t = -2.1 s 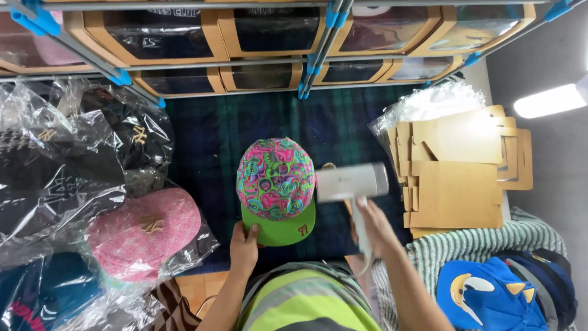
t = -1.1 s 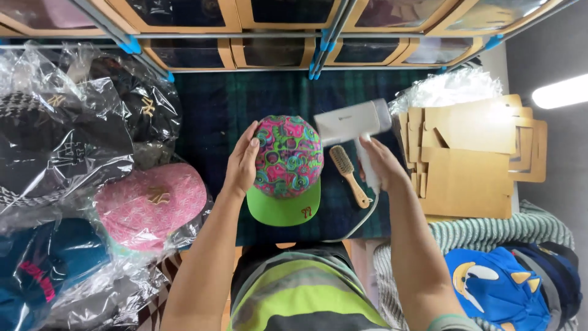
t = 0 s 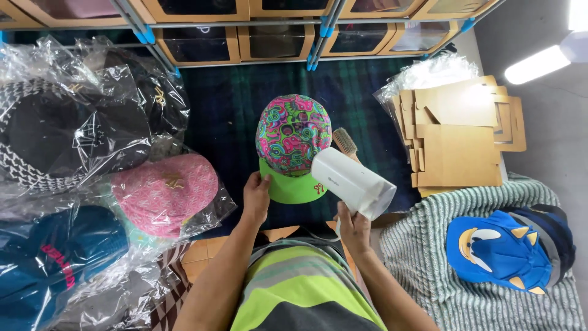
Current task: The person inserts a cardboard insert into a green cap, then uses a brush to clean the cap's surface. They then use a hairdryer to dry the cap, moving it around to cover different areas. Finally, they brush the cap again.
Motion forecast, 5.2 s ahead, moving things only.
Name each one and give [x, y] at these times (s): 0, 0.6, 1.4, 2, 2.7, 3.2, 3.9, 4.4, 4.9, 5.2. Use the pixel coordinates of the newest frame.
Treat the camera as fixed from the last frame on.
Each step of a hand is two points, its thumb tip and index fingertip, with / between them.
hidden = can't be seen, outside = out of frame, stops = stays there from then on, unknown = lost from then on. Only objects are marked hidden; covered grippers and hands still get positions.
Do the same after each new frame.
white handheld hairdryer: [353, 184] [334, 190] [268, 187] [341, 185] [323, 195] [353, 155] [350, 174] [362, 126] [369, 127] [375, 144]
left hand: [268, 172]/[270, 170] [262, 178]/[268, 175] [247, 185]/[263, 190] [266, 183]/[273, 180] [261, 182]/[267, 180] [300, 107]/[301, 97] [292, 94]/[288, 90] [289, 94]/[287, 92] [283, 94]/[279, 94] [338, 179]/[328, 159]
right hand: [335, 205]/[339, 208] [342, 211]/[351, 203] [287, 205]/[288, 179] [356, 199]/[366, 187] [335, 218]/[341, 201] [355, 174]/[361, 170] [345, 190]/[338, 196] [365, 139]/[360, 147] [370, 142]/[368, 150] [345, 176]/[349, 173]

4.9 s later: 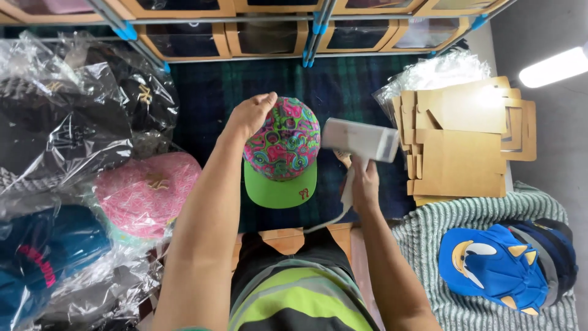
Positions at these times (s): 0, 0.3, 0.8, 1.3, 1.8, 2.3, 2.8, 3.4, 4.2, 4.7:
white handheld hairdryer: [359, 142] [363, 161] [263, 190] [291, 186] [240, 206] [229, 193] [226, 190] [243, 206] [258, 179] [252, 212]
left hand: [271, 103]/[270, 100] [317, 201]/[310, 177] [257, 213]/[255, 218] [280, 218]/[267, 201] [256, 213]/[261, 222] [240, 203]/[240, 214] [238, 201]/[238, 208] [256, 218]/[251, 212] [260, 199]/[245, 203] [263, 224]/[257, 218]
right hand: [358, 158]/[357, 165] [329, 193]/[334, 190] [287, 121]/[278, 110] [272, 112]/[268, 104] [275, 109]/[269, 99] [268, 108]/[266, 99] stops

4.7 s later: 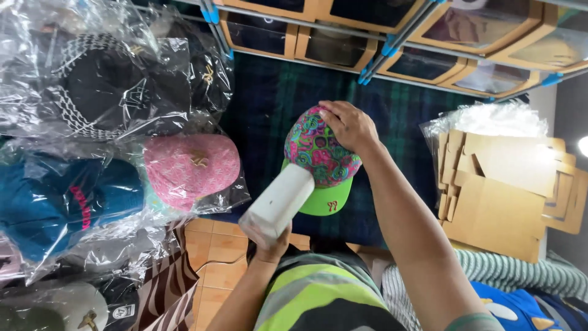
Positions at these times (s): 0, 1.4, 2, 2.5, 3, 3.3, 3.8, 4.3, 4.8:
white handheld hairdryer: [277, 205] [258, 116] [236, 155] [363, 196] [345, 132] [366, 198] [330, 222] [327, 221] [313, 218]
left hand: [285, 220]/[282, 212] [255, 133]/[250, 142] [261, 185]/[261, 182] [285, 176]/[271, 159] [286, 183]/[283, 176] [287, 183]/[284, 176] stops
right hand: [322, 110]/[321, 101] [323, 105]/[320, 99] [295, 194]/[295, 175] [359, 231]/[365, 223] [337, 174]/[360, 169] [361, 223]/[372, 231] [347, 247]/[347, 231] [343, 240]/[345, 226] [329, 237]/[331, 222]

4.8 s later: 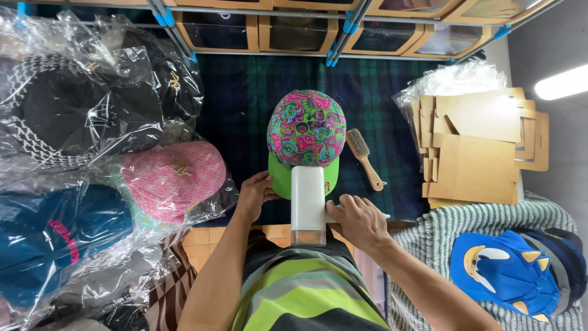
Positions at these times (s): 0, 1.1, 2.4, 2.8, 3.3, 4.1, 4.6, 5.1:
white handheld hairdryer: [308, 205] [366, 183] [378, 90] [393, 139] [299, 118] [300, 112] [304, 103] [319, 92]
multicolored cap with green brim: [306, 141] [310, 142] [313, 130] [320, 135] [320, 135] [311, 144] stops
left hand: [272, 176]/[276, 171] [293, 101]/[294, 89] [292, 87]/[300, 89] [275, 88]/[273, 88] [314, 158]/[302, 133] [303, 141]/[274, 127] [296, 130]/[273, 115] [305, 121]/[283, 106]
right hand: [326, 221]/[325, 206] [365, 194]/[349, 198] [388, 105]/[381, 116] [400, 154]/[394, 160] [322, 172]/[322, 149] [316, 143]/[326, 105] [315, 146]/[323, 86] [310, 143]/[326, 91]

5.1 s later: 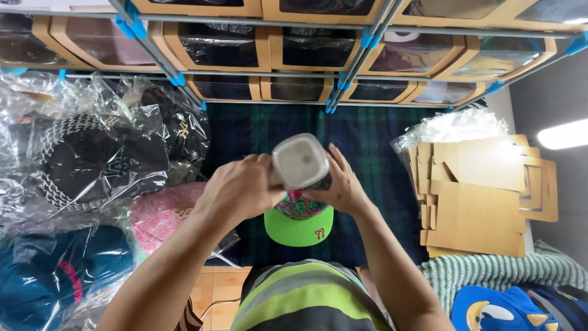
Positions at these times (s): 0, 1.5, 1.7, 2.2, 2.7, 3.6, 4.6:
white handheld hairdryer: [300, 162] [345, 180] [324, 190] [336, 194] [273, 141] [225, 147] [219, 146]
wooden brush: [358, 213] [358, 213] hidden hidden hidden [352, 193] [285, 191]
left hand: [284, 190]/[267, 172] [321, 199]/[308, 180] [303, 205]/[290, 186] [312, 211]/[299, 193] [273, 172]/[254, 164] [233, 160]/[233, 168] [275, 215]/[280, 219]
right hand: [298, 198]/[316, 148] [318, 219]/[333, 180] [321, 211]/[329, 189] [322, 158]/[314, 148] [328, 154]/[318, 147] [357, 214]/[366, 203] [335, 186]/[330, 178]

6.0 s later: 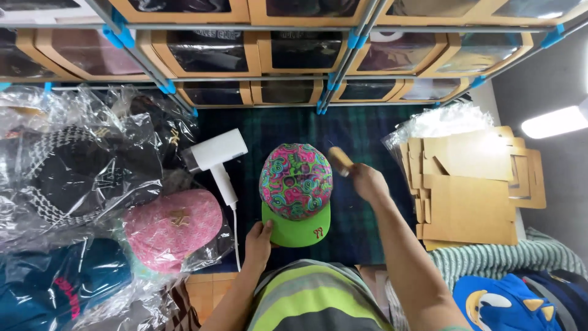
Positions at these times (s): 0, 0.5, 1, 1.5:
wooden brush: [343, 163] [251, 222] [247, 221] hidden
left hand: [269, 219]/[272, 223] [259, 226]/[252, 214] [250, 247]/[252, 218] [262, 175]/[260, 172]
right hand: [349, 164]/[350, 160] [272, 249]/[269, 235] [334, 200]/[333, 194] [325, 174]/[325, 169]

